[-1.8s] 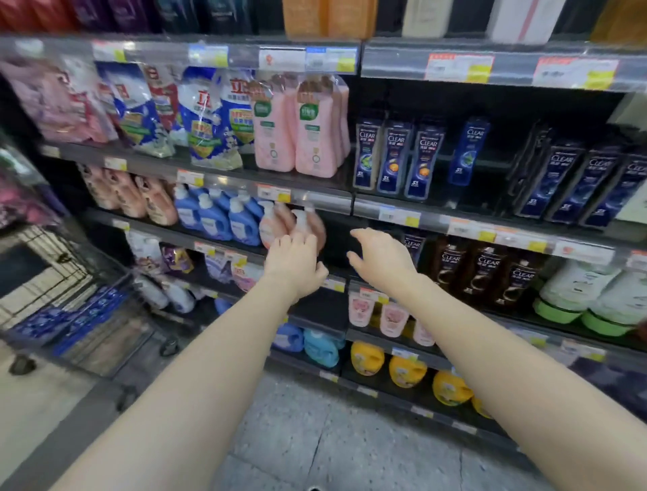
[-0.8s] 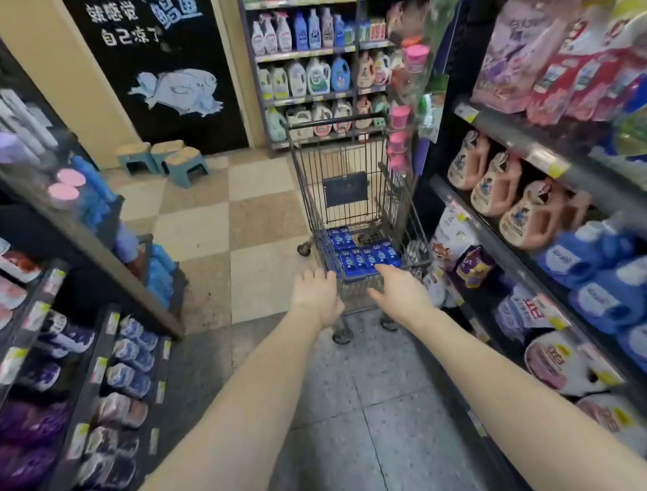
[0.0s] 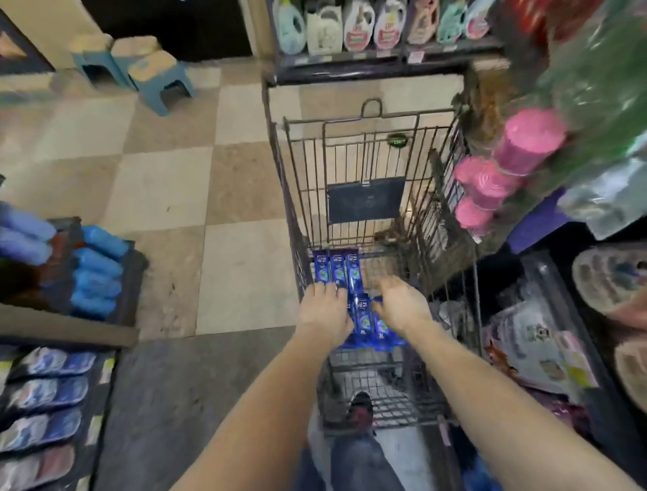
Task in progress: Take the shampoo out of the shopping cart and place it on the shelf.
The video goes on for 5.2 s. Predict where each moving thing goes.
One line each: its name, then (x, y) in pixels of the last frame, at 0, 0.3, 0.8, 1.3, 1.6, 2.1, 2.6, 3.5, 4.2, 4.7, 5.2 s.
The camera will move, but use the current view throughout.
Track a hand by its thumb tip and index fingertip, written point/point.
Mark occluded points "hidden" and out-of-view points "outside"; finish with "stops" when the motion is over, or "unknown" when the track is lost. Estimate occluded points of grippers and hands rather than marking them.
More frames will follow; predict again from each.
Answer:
blue CLEAR shampoo bottle: (353, 271) (353, 271) (353, 271) (354, 265) (361, 251) (396, 285) outside hidden hidden hidden hidden
left hand: (348, 316)/(336, 296) (350, 284)/(337, 272) (340, 277)/(329, 266) (341, 277)/(329, 270) (348, 268)/(336, 257) (360, 295)/(345, 271) outside unknown
right hand: (371, 302)/(375, 285) (373, 280)/(374, 267) (350, 261)/(360, 262) (346, 257)/(355, 256) (357, 249)/(363, 246) (389, 282)/(400, 274) outside unknown

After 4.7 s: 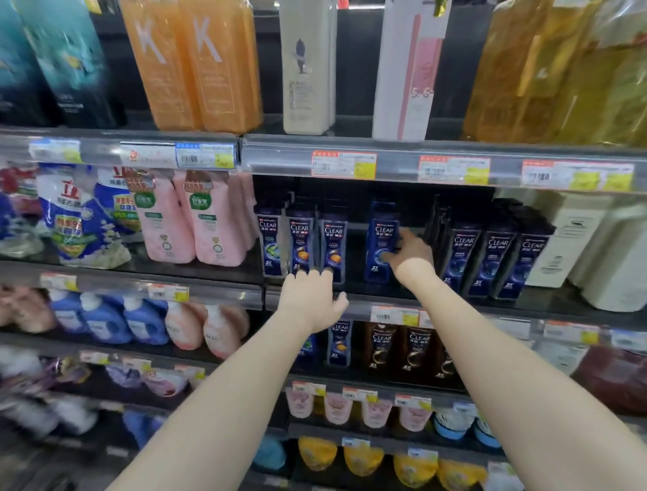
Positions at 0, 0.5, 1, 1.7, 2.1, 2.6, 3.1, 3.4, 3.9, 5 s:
blue CLEAR shampoo bottle: (381, 248) (378, 242) (379, 233) stops
left hand: (344, 293)/(323, 284) (356, 289)/(331, 275) (349, 290)/(326, 277) (349, 293)/(328, 278) (328, 312)/(310, 292) (181, 454)/(162, 423) outside outside outside outside
right hand: (381, 252)/(390, 239) (375, 265)/(382, 259) (377, 256)/(383, 250) (383, 268)/(391, 258) (358, 309)/(361, 281) (238, 420)/(245, 384) outside outside outside outside

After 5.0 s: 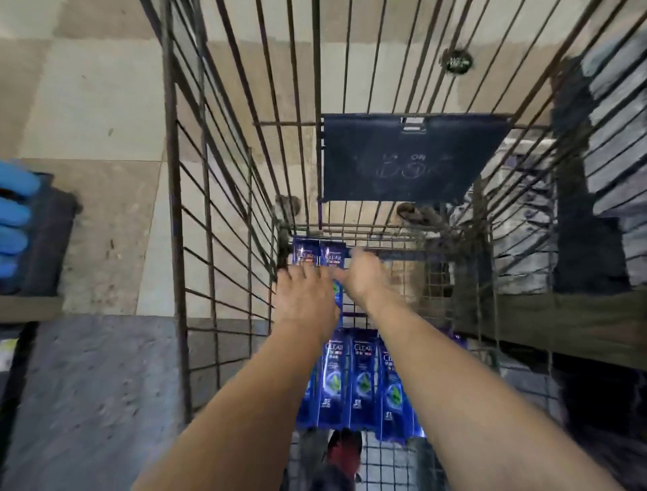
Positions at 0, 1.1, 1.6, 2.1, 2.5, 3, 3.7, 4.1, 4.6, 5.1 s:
blue CLEAR shampoo bottle: (333, 263) (393, 301) hidden hidden hidden hidden hidden hidden hidden hidden
left hand: (332, 299)/(314, 267) (325, 338)/(290, 264) unknown
right hand: (325, 266)/(351, 258) (386, 308)/(415, 281) unknown

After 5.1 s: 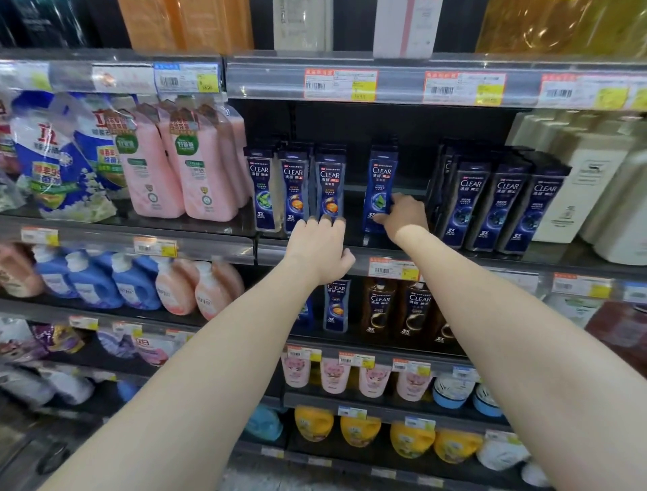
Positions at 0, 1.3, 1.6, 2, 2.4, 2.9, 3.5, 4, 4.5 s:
left hand: (350, 245)/(337, 222) (268, 318)/(257, 293) (113, 424)/(102, 383) outside outside outside outside outside outside
right hand: (377, 215)/(387, 201) (311, 313)/(314, 289) (170, 384)/(184, 345) outside outside outside outside outside outside

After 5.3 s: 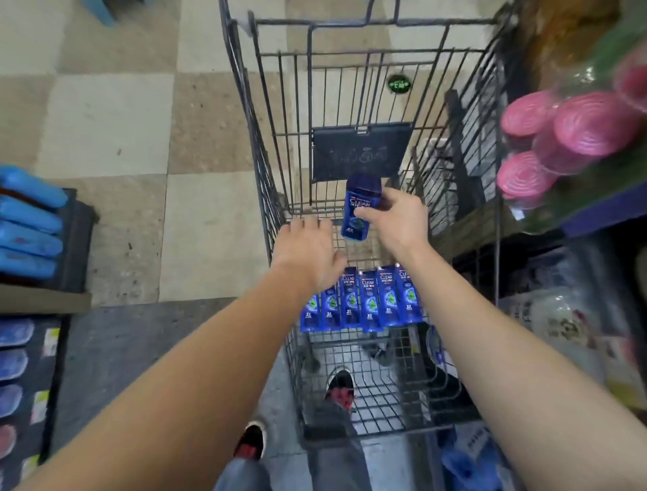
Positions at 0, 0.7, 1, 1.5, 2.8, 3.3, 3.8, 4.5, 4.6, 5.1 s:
blue CLEAR shampoo bottle: (360, 207) outside hidden hidden hidden hidden hidden hidden hidden hidden
left hand: (339, 250)/(319, 229) outside unknown

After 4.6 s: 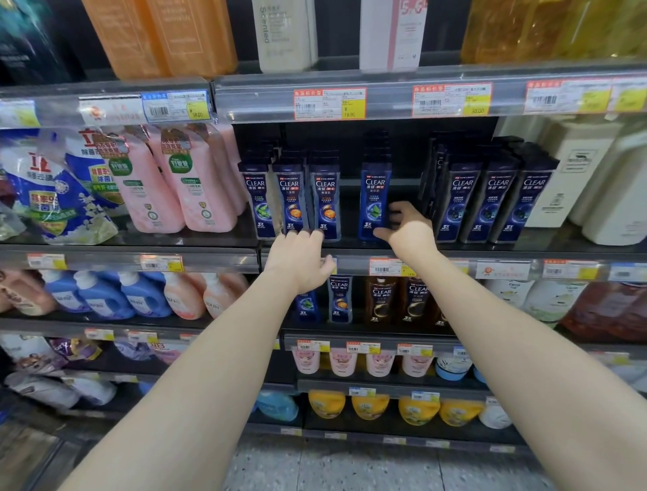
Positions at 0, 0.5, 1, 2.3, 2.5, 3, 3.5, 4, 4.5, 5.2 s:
blue CLEAR shampoo bottle: outside outside outside outside outside outside outside outside outside (24, 381)
left hand: (332, 252)/(317, 239) (295, 272)/(282, 251) (51, 395)/(27, 383) outside outside outside outside outside outside outside/(5, 350)
right hand: (376, 230)/(391, 207) (313, 273)/(312, 249) (106, 349)/(106, 336) outside outside outside outside outside outside (8, 372)/(28, 344)

